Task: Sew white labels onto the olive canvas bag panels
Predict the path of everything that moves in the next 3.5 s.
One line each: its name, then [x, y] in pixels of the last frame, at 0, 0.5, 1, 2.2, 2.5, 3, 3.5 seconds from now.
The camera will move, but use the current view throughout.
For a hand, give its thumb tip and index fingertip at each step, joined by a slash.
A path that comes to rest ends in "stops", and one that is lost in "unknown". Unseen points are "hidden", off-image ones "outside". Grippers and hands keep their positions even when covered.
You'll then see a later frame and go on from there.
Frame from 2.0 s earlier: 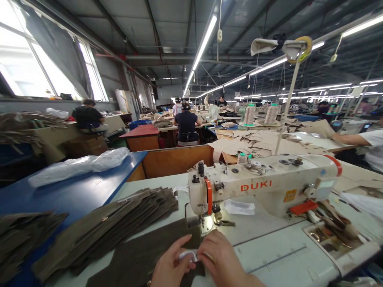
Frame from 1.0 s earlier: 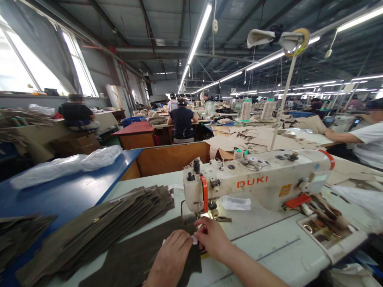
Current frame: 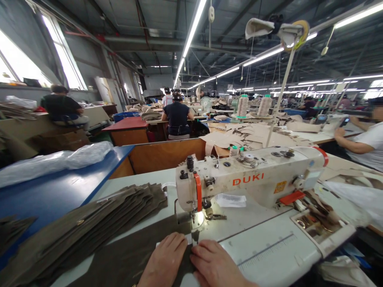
olive canvas bag panel: [139, 255] [139, 255] [137, 257] [144, 246] [145, 243] [147, 240] [148, 234]
white fabric label: [177, 241] [177, 241] [175, 242] [178, 232] [179, 229] [179, 227] [178, 223]
left hand: [174, 251]/[187, 244] [172, 252]/[186, 243] [180, 257]/[189, 243] [189, 246]/[195, 232] [188, 240]/[195, 227] [188, 238]/[196, 226] [188, 232]/[194, 221]
right hand: [191, 277]/[188, 262] [192, 278]/[188, 265] [194, 247]/[194, 247] [198, 229]/[197, 233] stops

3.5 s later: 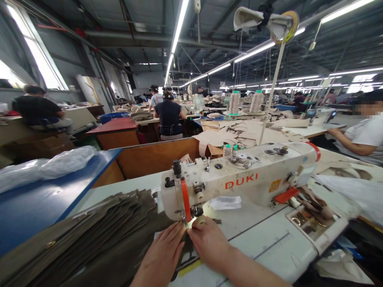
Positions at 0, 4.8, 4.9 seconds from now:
olive canvas bag panel: [133, 251] [73, 234] [73, 234]
white fabric label: [169, 233] [107, 202] [107, 202]
white fabric label: hidden [192, 245] [176, 263]
left hand: [180, 242]/[187, 229] [174, 268]/[176, 242] [174, 264]/[178, 244]
right hand: [191, 237]/[191, 240] [201, 241]/[200, 247] [188, 259]/[187, 267]

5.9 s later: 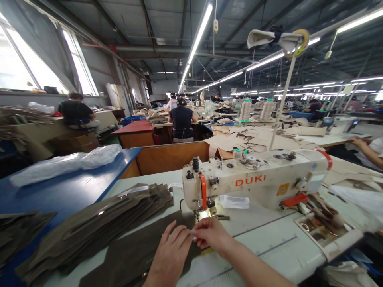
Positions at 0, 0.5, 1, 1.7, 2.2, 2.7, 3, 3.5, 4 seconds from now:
olive canvas bag panel: [147, 249] [148, 247] [148, 246] [149, 245] [149, 246] [154, 237] [154, 236] [154, 235] [148, 234]
white fabric label: [184, 238] [181, 235] [183, 235] [184, 235] [182, 236] [185, 226] [186, 225] [185, 225] [183, 219]
left hand: [185, 239]/[195, 238] [182, 238]/[192, 237] [183, 242]/[195, 239] [183, 242]/[196, 239] [189, 250]/[196, 237] [193, 240]/[199, 225] [195, 238]/[200, 223] [195, 238]/[200, 223] [194, 228]/[198, 218]
right hand: [189, 233]/[191, 235] [198, 280]/[191, 257] [195, 283]/[192, 262] [196, 284]/[191, 261] [199, 242]/[200, 241] [202, 227]/[201, 231] [203, 226]/[201, 229] [203, 226]/[202, 230] [204, 227]/[204, 232]

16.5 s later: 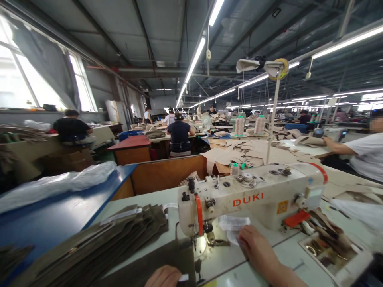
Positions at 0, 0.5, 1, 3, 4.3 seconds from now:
white fabric label: [235, 237] [232, 234] [236, 227] [239, 233] [239, 233]
right hand: [242, 239]/[239, 245] [237, 241]/[235, 244] [239, 241]/[231, 241] outside outside

